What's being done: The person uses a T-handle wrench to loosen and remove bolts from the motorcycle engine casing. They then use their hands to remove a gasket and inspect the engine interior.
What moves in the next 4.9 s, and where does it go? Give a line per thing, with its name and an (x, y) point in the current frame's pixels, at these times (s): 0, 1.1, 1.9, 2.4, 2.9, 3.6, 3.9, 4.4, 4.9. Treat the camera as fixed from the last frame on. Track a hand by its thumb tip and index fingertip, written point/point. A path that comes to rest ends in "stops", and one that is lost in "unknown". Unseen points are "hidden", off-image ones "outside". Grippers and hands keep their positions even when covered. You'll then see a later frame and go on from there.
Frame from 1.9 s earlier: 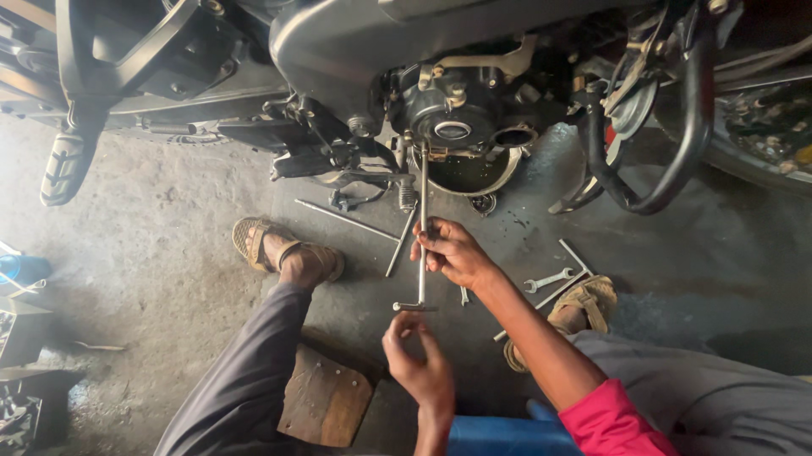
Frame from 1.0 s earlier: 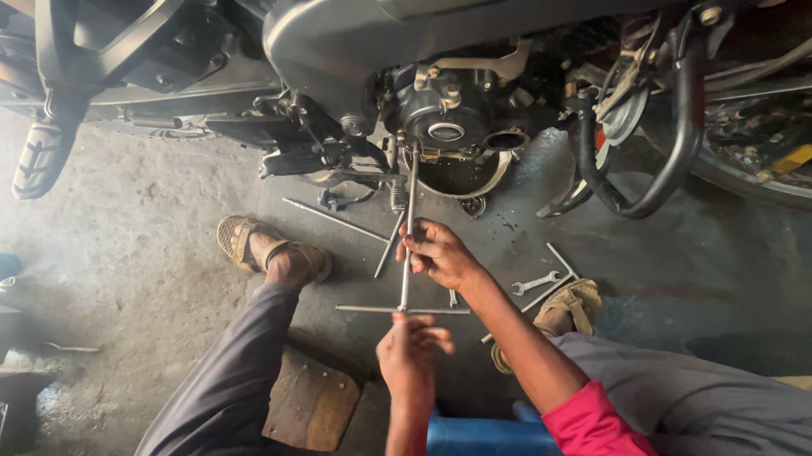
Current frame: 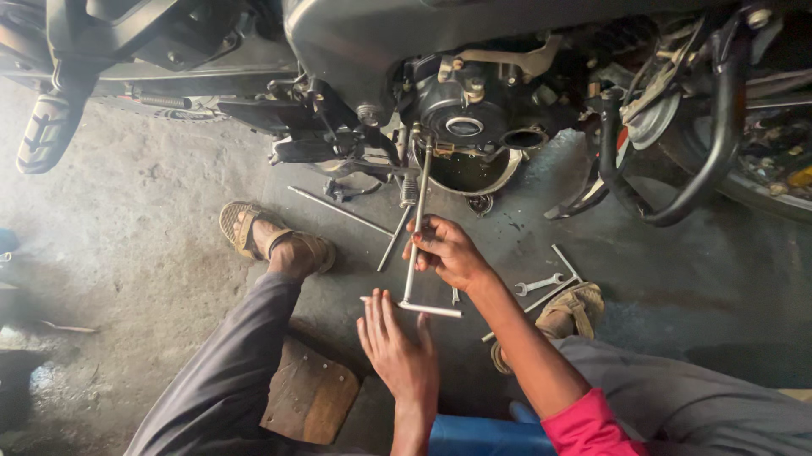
steel T-handle socket wrench: (417, 231) (425, 231) (430, 220) (418, 217) (435, 243) (515, 378) (503, 344) (534, 299) (511, 255)
long steel casing bolt: hidden hidden hidden hidden hidden hidden (448, 156) (513, 171) hidden
left hand: (406, 316)/(398, 308) (407, 307)/(408, 307) (417, 289)/(426, 292) (433, 290)/(428, 285) (312, 293)/(323, 287) (455, 168)/(434, 144) (456, 164)/(442, 143) (498, 166)/(497, 152) (487, 160)/(485, 151)
right hand: (415, 235)/(410, 230) (421, 236)/(417, 230) (431, 227)/(422, 220) (429, 217)/(417, 217) (420, 257)/(413, 257) (526, 423)/(513, 383) (523, 405)/(508, 371) (536, 367)/(532, 322) (512, 329)/(514, 281)

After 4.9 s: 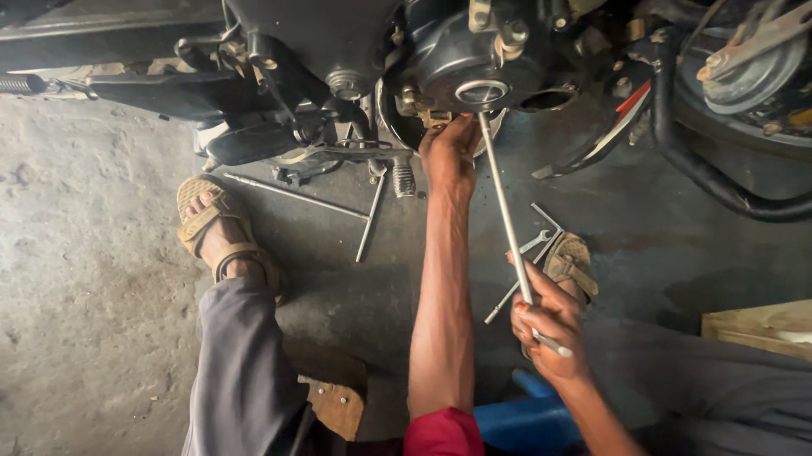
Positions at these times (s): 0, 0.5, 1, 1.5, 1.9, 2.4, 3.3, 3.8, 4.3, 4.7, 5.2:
steel T-handle socket wrench: (509, 228) (491, 220) (475, 220) (458, 212) (452, 209) (444, 209) (451, 207) (438, 200) (421, 201) stops
left hand: (464, 117)/(460, 106) (465, 114)/(465, 105) (459, 113)/(463, 105) (441, 289)/(443, 268) (439, 261)/(443, 239) (422, 270)/(443, 256) (464, 295)/(429, 277) (442, 291)/(451, 281) (418, 283)/(438, 285) (422, 290)/(424, 278) (415, 292)/(444, 285)
right hand: (521, 310)/(513, 255) (489, 280)/(499, 243) (469, 277)/(478, 246) (453, 261)/(456, 236) (444, 272)/(440, 242) (449, 290)/(434, 290) (446, 282)/(457, 244) (426, 251)/(424, 245) (407, 248)/(406, 249) (401, 249)/(401, 252) (401, 242)/(400, 248)

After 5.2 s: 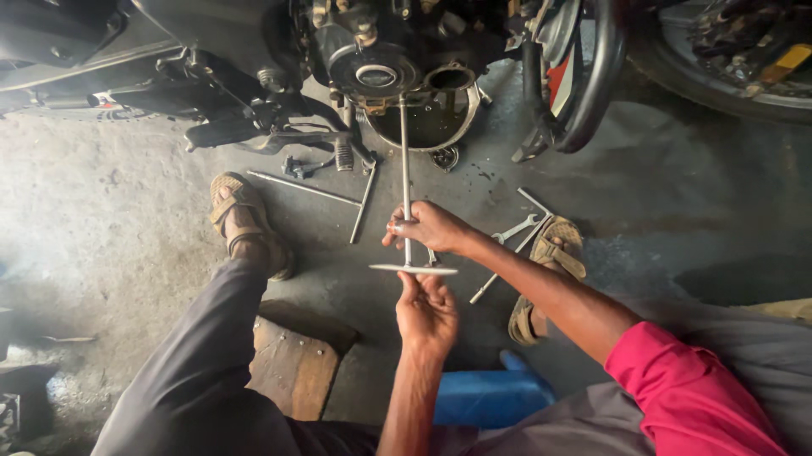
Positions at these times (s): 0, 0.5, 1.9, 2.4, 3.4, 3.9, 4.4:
left hand: (401, 270)/(428, 264) (394, 263)/(421, 268) (404, 266)/(395, 253) (410, 276)/(413, 270) (410, 274)/(389, 251) (433, 292)/(427, 261) (408, 274)/(381, 254)
right hand: (392, 226)/(393, 232) (389, 223)/(391, 230) (389, 215)/(394, 228) (399, 207)/(401, 218) (400, 209)/(398, 220) (395, 210)/(399, 222) (396, 210)/(407, 219)

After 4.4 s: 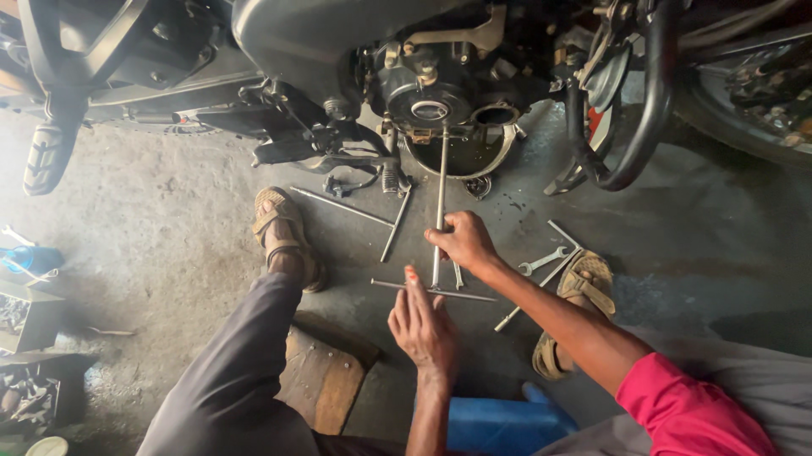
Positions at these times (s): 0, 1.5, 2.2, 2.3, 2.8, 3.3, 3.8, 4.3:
steel T-handle socket wrench: (440, 213) (445, 211) (444, 214) (443, 214) (438, 214) (441, 214) (444, 216) (459, 223)
left hand: (435, 295)/(411, 274) (455, 311)/(455, 287) (448, 280)/(487, 293) (437, 286)/(481, 285) (436, 307)/(392, 265) (425, 302)/(460, 286) (490, 331)/(496, 294) (391, 252)/(393, 241)
right hand: (427, 232)/(436, 242) (433, 232)/(436, 241) (435, 233)/(435, 232) (437, 233)/(434, 229) (434, 234)/(432, 230) (436, 237)/(432, 228) (445, 225)/(437, 220) (457, 238)/(451, 227)

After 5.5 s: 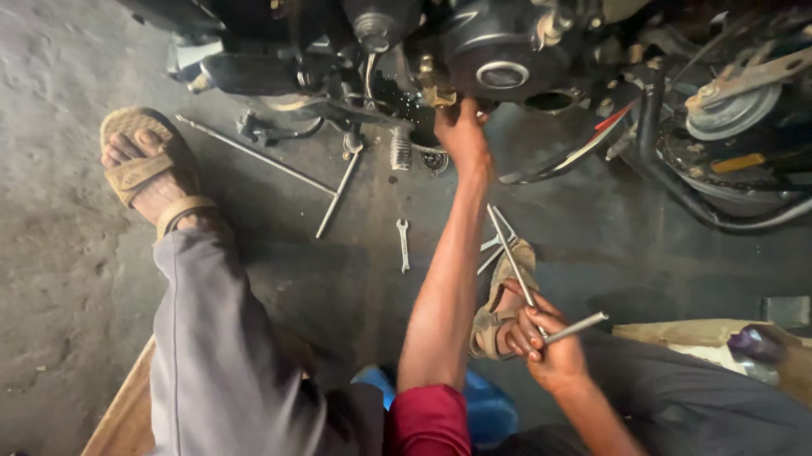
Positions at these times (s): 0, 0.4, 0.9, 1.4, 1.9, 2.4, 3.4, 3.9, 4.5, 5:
steel T-handle socket wrench: (519, 277) (523, 272) (524, 278) (521, 275) (514, 269) (521, 283) (463, 274) (441, 270) (444, 290) (444, 290)
left hand: (468, 97)/(464, 88) (469, 94)/(473, 89) (468, 90)/(476, 87) (466, 91)/(472, 86) (494, 113)/(498, 101) (511, 122)/(507, 99) (481, 102)/(497, 104) (471, 114)/(482, 116) (422, 120)/(427, 117) (454, 159)/(448, 157)
right hand: (529, 310)/(507, 285) (537, 306)/(514, 281) (537, 308)/(513, 283) (533, 310)/(508, 285) (531, 310)/(506, 286) (529, 307)/(512, 286) (456, 310)/(462, 296) (403, 324)/(423, 290) (403, 236)/(401, 238) (516, 70)/(487, 71)

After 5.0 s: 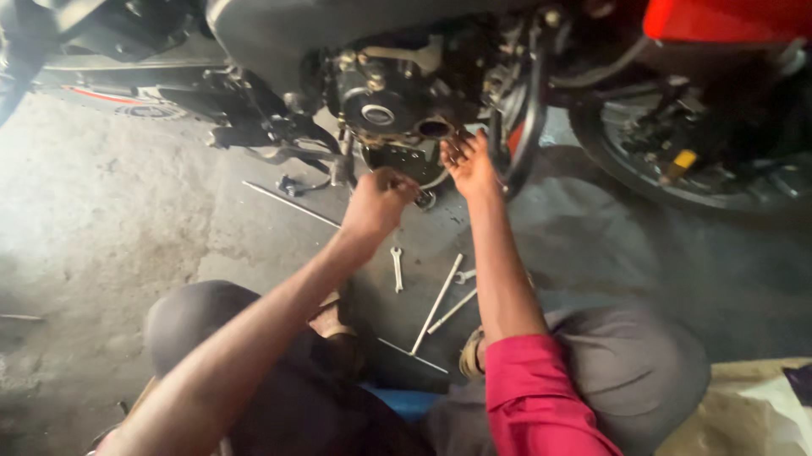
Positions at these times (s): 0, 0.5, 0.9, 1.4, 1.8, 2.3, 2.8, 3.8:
left hand: (407, 184)/(408, 185) (420, 159)/(425, 159) (432, 206)/(437, 209) (464, 221)/(470, 226) (469, 219)/(476, 225) (480, 223)/(485, 226) (501, 229)/(508, 233) (480, 235)/(485, 237)
right hand: (479, 120)/(457, 124) (485, 138)/(478, 138) (489, 147)/(484, 144) (479, 137)/(481, 138) (480, 149)/(497, 139) (490, 149)/(484, 152) (506, 147)/(506, 160) (482, 151)/(487, 156)

